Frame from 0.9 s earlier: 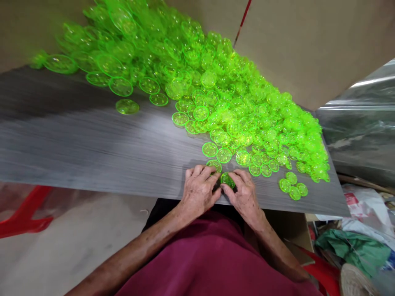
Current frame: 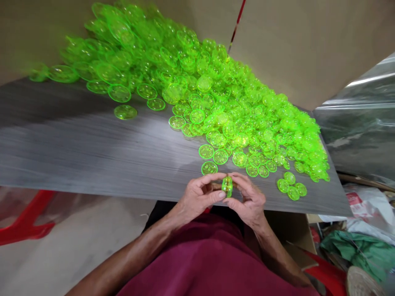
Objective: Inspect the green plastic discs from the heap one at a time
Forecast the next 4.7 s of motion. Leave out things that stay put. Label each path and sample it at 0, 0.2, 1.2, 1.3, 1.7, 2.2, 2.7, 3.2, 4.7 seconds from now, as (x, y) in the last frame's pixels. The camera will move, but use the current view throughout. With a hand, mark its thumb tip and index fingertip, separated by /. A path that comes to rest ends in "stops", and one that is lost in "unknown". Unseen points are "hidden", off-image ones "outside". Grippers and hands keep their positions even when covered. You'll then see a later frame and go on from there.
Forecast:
green plastic disc: (225, 187) (226, 188) (229, 193) (229, 193) (232, 195) (233, 198) (233, 203) (233, 203) (237, 203)
green plastic disc: (230, 187) (231, 188) (232, 194) (233, 194) (235, 195) (237, 198) (234, 203) stops
left hand: (226, 194)/(227, 177) (227, 197)/(228, 179) (231, 201)/(231, 185) (232, 201)/(230, 185) (235, 202)/(234, 186) (235, 205)/(235, 189) (239, 209)/(233, 198) (239, 205)/(231, 197) (237, 206)/(239, 204)
right hand: (223, 198)/(229, 177) (225, 198)/(230, 178) (225, 204)/(230, 182) (226, 205)/(231, 183) (227, 206)/(233, 184) (227, 210)/(233, 187) (232, 222)/(229, 191) (230, 212)/(229, 196) (236, 206)/(235, 202)

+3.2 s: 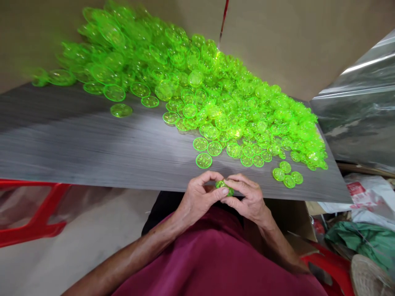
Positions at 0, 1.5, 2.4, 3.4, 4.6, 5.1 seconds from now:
green plastic disc: (224, 188) (229, 190) (255, 174) stops
green plastic disc: (226, 189) (229, 190) (255, 174) stops
green plastic disc: (204, 160) (204, 160) (193, 166) (198, 166) (205, 169) (206, 170)
green plastic disc: (201, 144) (201, 144) (201, 144) (206, 164) (207, 169) (208, 169)
left hand: (230, 189)/(224, 184) (229, 192)/(232, 191) (194, 170)/(193, 158) (201, 173)/(202, 157) (206, 170)/(208, 163) (207, 170)/(209, 164)
right hand: (222, 197)/(220, 181) (229, 192)/(227, 188) (215, 165)/(212, 159) (211, 160)/(207, 158) (206, 177)/(204, 159) (208, 177)/(207, 160)

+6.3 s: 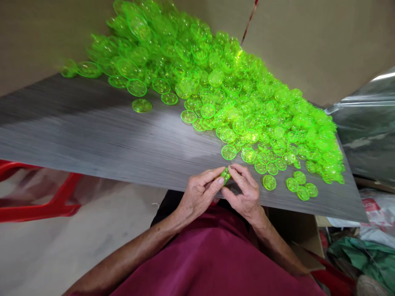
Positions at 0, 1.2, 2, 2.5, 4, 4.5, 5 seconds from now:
green plastic disc: (225, 175) (232, 187) (229, 190) (237, 190) (235, 194) (237, 197) (244, 199)
green plastic disc: (226, 175) (233, 187) (231, 190) (238, 191) (237, 194) (239, 199) (246, 200)
left hand: (223, 180)/(229, 171) (229, 191)/(236, 180) (240, 174)/(235, 180) (235, 195)/(240, 184) (240, 203)/(236, 183) (240, 201)/(241, 192) (244, 201)/(243, 192)
right hand: (224, 183)/(226, 167) (235, 192)/(232, 181) (234, 197)/(229, 188) (242, 196)/(238, 182) (234, 204)/(232, 184) (239, 202)/(238, 187) (247, 203)/(246, 193)

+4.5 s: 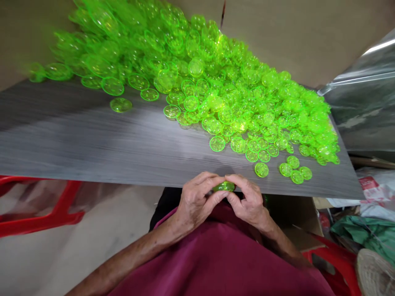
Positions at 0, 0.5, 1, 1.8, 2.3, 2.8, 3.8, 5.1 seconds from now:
green plastic disc: (261, 169) (261, 169) (261, 169) (239, 174) (262, 170) (276, 173) hidden hidden
green plastic disc: (261, 169) (261, 169) (261, 169) (239, 174) (262, 170) (276, 173) hidden hidden
green plastic disc: (224, 187) (233, 188) hidden hidden hidden hidden hidden hidden
green plastic disc: (225, 187) (234, 189) hidden hidden hidden hidden hidden hidden
left hand: (227, 190)/(228, 181) (233, 190)/(232, 181) (233, 176)/(234, 173) (236, 179)/(238, 166) (235, 179)/(236, 170) (265, 189)/(269, 177) (291, 218)/(290, 217) (207, 132)/(210, 117)
right hand: (227, 191)/(222, 176) (237, 192)/(234, 182) (286, 176)/(288, 170) (246, 176)/(241, 170) (262, 178)/(259, 170) (290, 163)/(286, 155) (309, 203)/(310, 202) (232, 142)/(223, 136)

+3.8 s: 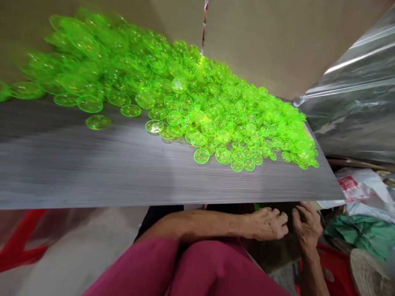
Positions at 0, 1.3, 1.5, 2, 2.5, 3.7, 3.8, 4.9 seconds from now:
green plastic disc: hidden (205, 169) (205, 169) (204, 169) (205, 169) (201, 160) stops
green plastic disc: hidden (187, 137) (185, 136) (185, 134) hidden (178, 125) (179, 125) (196, 137)
green plastic disc: hidden hidden hidden hidden hidden hidden (198, 131) (206, 139)
left hand: (280, 225)/(279, 224) (190, 145)/(193, 130) (188, 145)/(189, 128) (185, 143)/(189, 125) unknown
right hand: (295, 208)/(296, 207) (216, 153)/(207, 148) (213, 148)/(206, 143) (199, 170)/(198, 164) (203, 180)/(202, 169) (199, 138)/(196, 126) (196, 137)/(193, 125) (203, 147)/(207, 128)

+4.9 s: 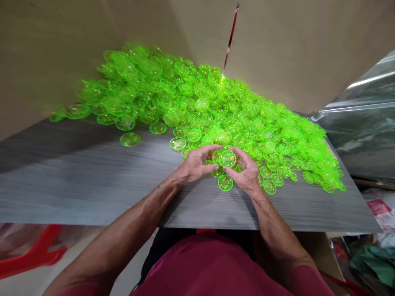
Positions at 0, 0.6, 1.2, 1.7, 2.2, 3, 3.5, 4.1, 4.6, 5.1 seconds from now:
green plastic disc: (219, 157) (219, 159) (222, 163) (223, 166) (224, 169) (222, 169) (221, 169) (219, 165) (227, 165) (227, 162)
green plastic disc: (228, 159) (238, 158) (236, 164) (227, 167) (227, 170) (225, 170) (224, 170) (221, 166) (228, 165) (228, 162)
left hand: (220, 169)/(222, 149) (219, 169)/(224, 150) (221, 164)/(227, 161) (222, 168)/(228, 161) (223, 169)/(228, 169) (220, 174)/(225, 163) (222, 176)/(224, 163) (228, 175)/(221, 163) (225, 166)/(224, 162) (226, 166)/(224, 159)
right hand: (225, 167)/(229, 148) (234, 164)/(236, 148) (223, 172)/(232, 150) (217, 177)/(220, 156) (214, 182)/(218, 158) (215, 181)/(222, 160) (213, 183)/(220, 161) (224, 173)/(218, 159) (230, 168)/(226, 157) (224, 171)/(228, 157)

